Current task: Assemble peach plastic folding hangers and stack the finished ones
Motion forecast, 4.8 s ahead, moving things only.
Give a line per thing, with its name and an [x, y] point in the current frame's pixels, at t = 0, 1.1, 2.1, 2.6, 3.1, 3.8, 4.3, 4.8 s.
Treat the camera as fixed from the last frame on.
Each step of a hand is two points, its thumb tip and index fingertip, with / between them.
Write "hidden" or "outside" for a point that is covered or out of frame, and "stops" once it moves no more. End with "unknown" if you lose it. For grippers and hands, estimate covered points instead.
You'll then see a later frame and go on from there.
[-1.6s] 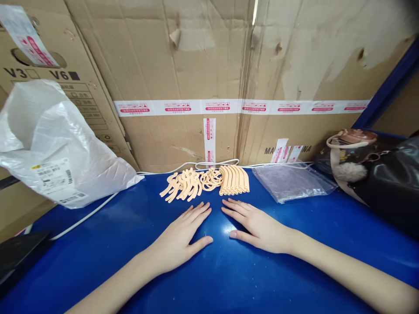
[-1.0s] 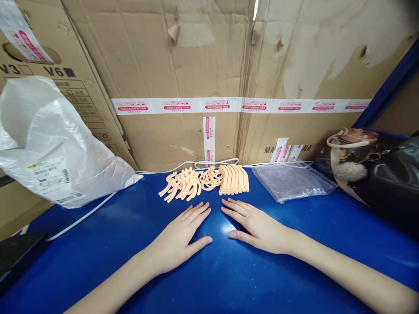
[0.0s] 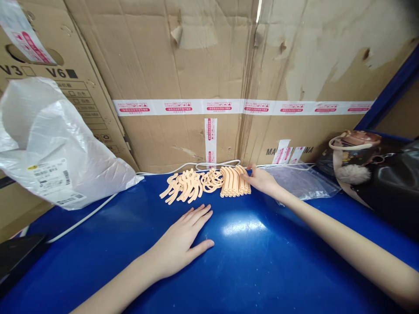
peach curved hanger arm: hidden [223, 232] [224, 239] [224, 247] [224, 243] stops
peach curved hanger arm: [246, 179] [223, 226] [224, 231] [224, 239] [224, 237] stops
left hand: [213, 243]/[215, 213] [210, 234]/[213, 227] [210, 247]/[210, 236] [207, 249]/[206, 247] [208, 247]/[209, 245] [213, 248]/[204, 238] [211, 243]/[201, 239] [211, 242]/[200, 241]
right hand: [241, 174]/[247, 170] [233, 238]/[222, 224] [236, 245]/[231, 234] [238, 255]/[232, 244] [237, 249]/[235, 242] [230, 204]/[230, 201] [218, 180]/[220, 181] [218, 181]/[220, 183]

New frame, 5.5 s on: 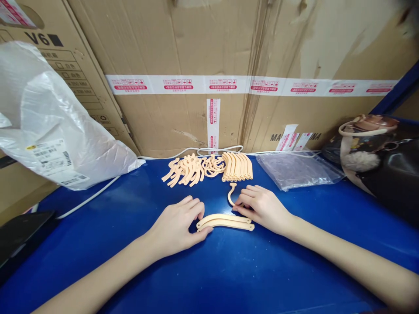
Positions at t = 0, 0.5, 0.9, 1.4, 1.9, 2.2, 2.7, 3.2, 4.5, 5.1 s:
peach notched hanger end piece: hidden hidden hidden hidden hidden hidden hidden [176, 169] [203, 207] [209, 207]
peach notched hanger end piece: hidden hidden hidden hidden hidden hidden hidden [177, 162] [206, 200] [207, 199]
left hand: [211, 226]/[199, 224] [208, 212]/[198, 215] [194, 188]/[187, 196] [182, 186]/[182, 182] [184, 190]/[184, 182] [181, 185]/[180, 184] [193, 173]/[183, 182] [183, 167]/[181, 170] [196, 205]/[195, 204] [204, 208]/[207, 207]
right hand: [233, 208]/[239, 209] [237, 210]/[240, 210] [244, 206]/[242, 209] [245, 209]/[242, 212] [243, 209]/[237, 207] [246, 204]/[240, 204] [235, 196]/[231, 198] [240, 196]/[237, 198] [242, 197]/[228, 196] [239, 199]/[232, 198]

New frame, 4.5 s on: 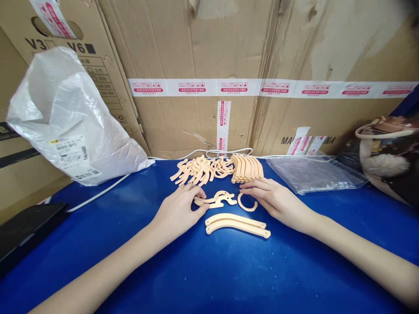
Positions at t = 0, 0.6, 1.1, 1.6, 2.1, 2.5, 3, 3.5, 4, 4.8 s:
peach curved hanger arm: [238, 226] [238, 226] [238, 226] [238, 226] [238, 226] [240, 228] [245, 238] [243, 243] [249, 219] [196, 210]
peach hanger hook: [239, 201] [244, 206] [242, 203] [241, 190] [249, 179] [244, 185] [236, 185] [236, 189] [238, 186] [240, 184]
left hand: [205, 203]/[204, 202] [214, 206]/[217, 206] [215, 203]/[217, 203] [216, 203]/[217, 201] [215, 200]/[222, 195] [220, 229]/[216, 226] [221, 232]/[218, 234] [226, 245]/[218, 233] [227, 213]/[220, 213] [214, 190]/[212, 205]
right hand: [255, 196]/[240, 195] [251, 199]/[243, 199] [250, 195]/[248, 198] [245, 196]/[246, 200] [248, 191]/[251, 190] [243, 196]/[241, 183] [234, 199]/[231, 189] [234, 202]/[232, 193] [237, 200]/[235, 192] [237, 197]/[235, 187]

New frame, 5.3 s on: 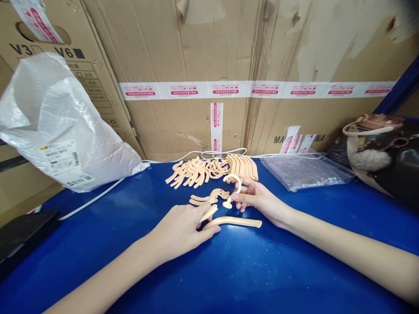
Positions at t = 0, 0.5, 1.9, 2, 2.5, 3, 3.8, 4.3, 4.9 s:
peach curved hanger arm: [203, 218] [210, 207] [201, 208] [201, 208] [201, 210] [201, 214] [200, 215] [189, 225] [189, 226]
peach curved hanger arm: [232, 221] [232, 221] [232, 221] [232, 221] [232, 221] [232, 221] [232, 221] [232, 221] [226, 207]
peach hanger hook: [239, 183] [240, 181] [238, 186] [237, 186] [240, 185] [241, 186] [240, 189] [236, 195] [212, 181]
left hand: [221, 227]/[211, 222] [216, 209]/[217, 210] [219, 216]/[222, 206] [219, 216]/[224, 207] [218, 217]/[223, 209] [218, 217]/[223, 211] [219, 218]/[224, 211] [220, 218]/[218, 224] [214, 198]/[215, 196]
right hand: [231, 198]/[233, 190] [234, 194]/[236, 186] [234, 199]/[230, 180] [233, 199]/[228, 179] [234, 199]/[226, 174] [235, 198]/[226, 172] [234, 201]/[225, 178] [228, 210]/[224, 180] [233, 208]/[228, 214]

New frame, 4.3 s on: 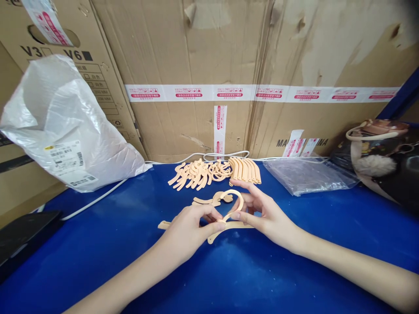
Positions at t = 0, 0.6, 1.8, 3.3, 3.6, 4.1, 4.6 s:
peach curved hanger arm: [193, 228] [193, 229] [197, 234] [205, 227] [229, 232] [236, 221] [239, 213]
peach curved hanger arm: [235, 225] [231, 210] [231, 223] [236, 195] [241, 192] stops
peach hanger hook: [240, 198] [217, 184] [219, 188] [224, 192] [231, 193] [237, 197] [241, 198]
left hand: [225, 221]/[222, 228] [218, 201]/[219, 199] [225, 210]/[219, 214] [229, 228]/[230, 222] [230, 238]/[229, 235] [230, 234]/[235, 207] [223, 224]/[219, 196]
right hand: [232, 213]/[229, 183] [237, 212]/[232, 217] [234, 226]/[231, 228] [235, 211]/[231, 210] [242, 203]/[241, 206] [254, 199]/[242, 193] [254, 196]/[242, 193]

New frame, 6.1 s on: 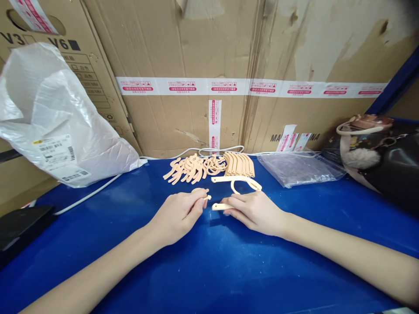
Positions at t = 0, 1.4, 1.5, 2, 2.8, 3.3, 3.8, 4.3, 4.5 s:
peach curved hanger arm: [229, 207] [228, 210] [227, 211] [228, 214] [226, 218] [229, 217] [233, 218] [234, 220] [233, 222]
peach curved hanger arm: [237, 178] [238, 186] [237, 186] [237, 188] [235, 186] [231, 186] [230, 187] [230, 188] [230, 184]
peach hanger hook: [232, 186] [232, 192] [231, 192] [231, 194] [229, 193] [224, 193] [226, 194] [227, 195] [225, 192]
peach notched hanger end piece: [204, 200] [208, 211] [208, 213] [206, 218] [210, 220] [208, 225] [205, 226] [203, 229] [203, 230]
left hand: [207, 199]/[204, 212] [216, 214]/[203, 215] [216, 213]/[203, 216] [214, 216]/[201, 221] [216, 223]/[208, 225] [224, 226]/[209, 231] [220, 226]/[209, 231] [219, 231]/[210, 232] [209, 237]/[207, 235]
right hand: [226, 212]/[223, 209] [226, 216]/[230, 220] [226, 217]/[230, 222] [226, 219]/[228, 223] [226, 223]/[218, 218] [225, 224]/[225, 216] [237, 181]/[239, 197] [234, 188]/[232, 202] [233, 188]/[232, 199]

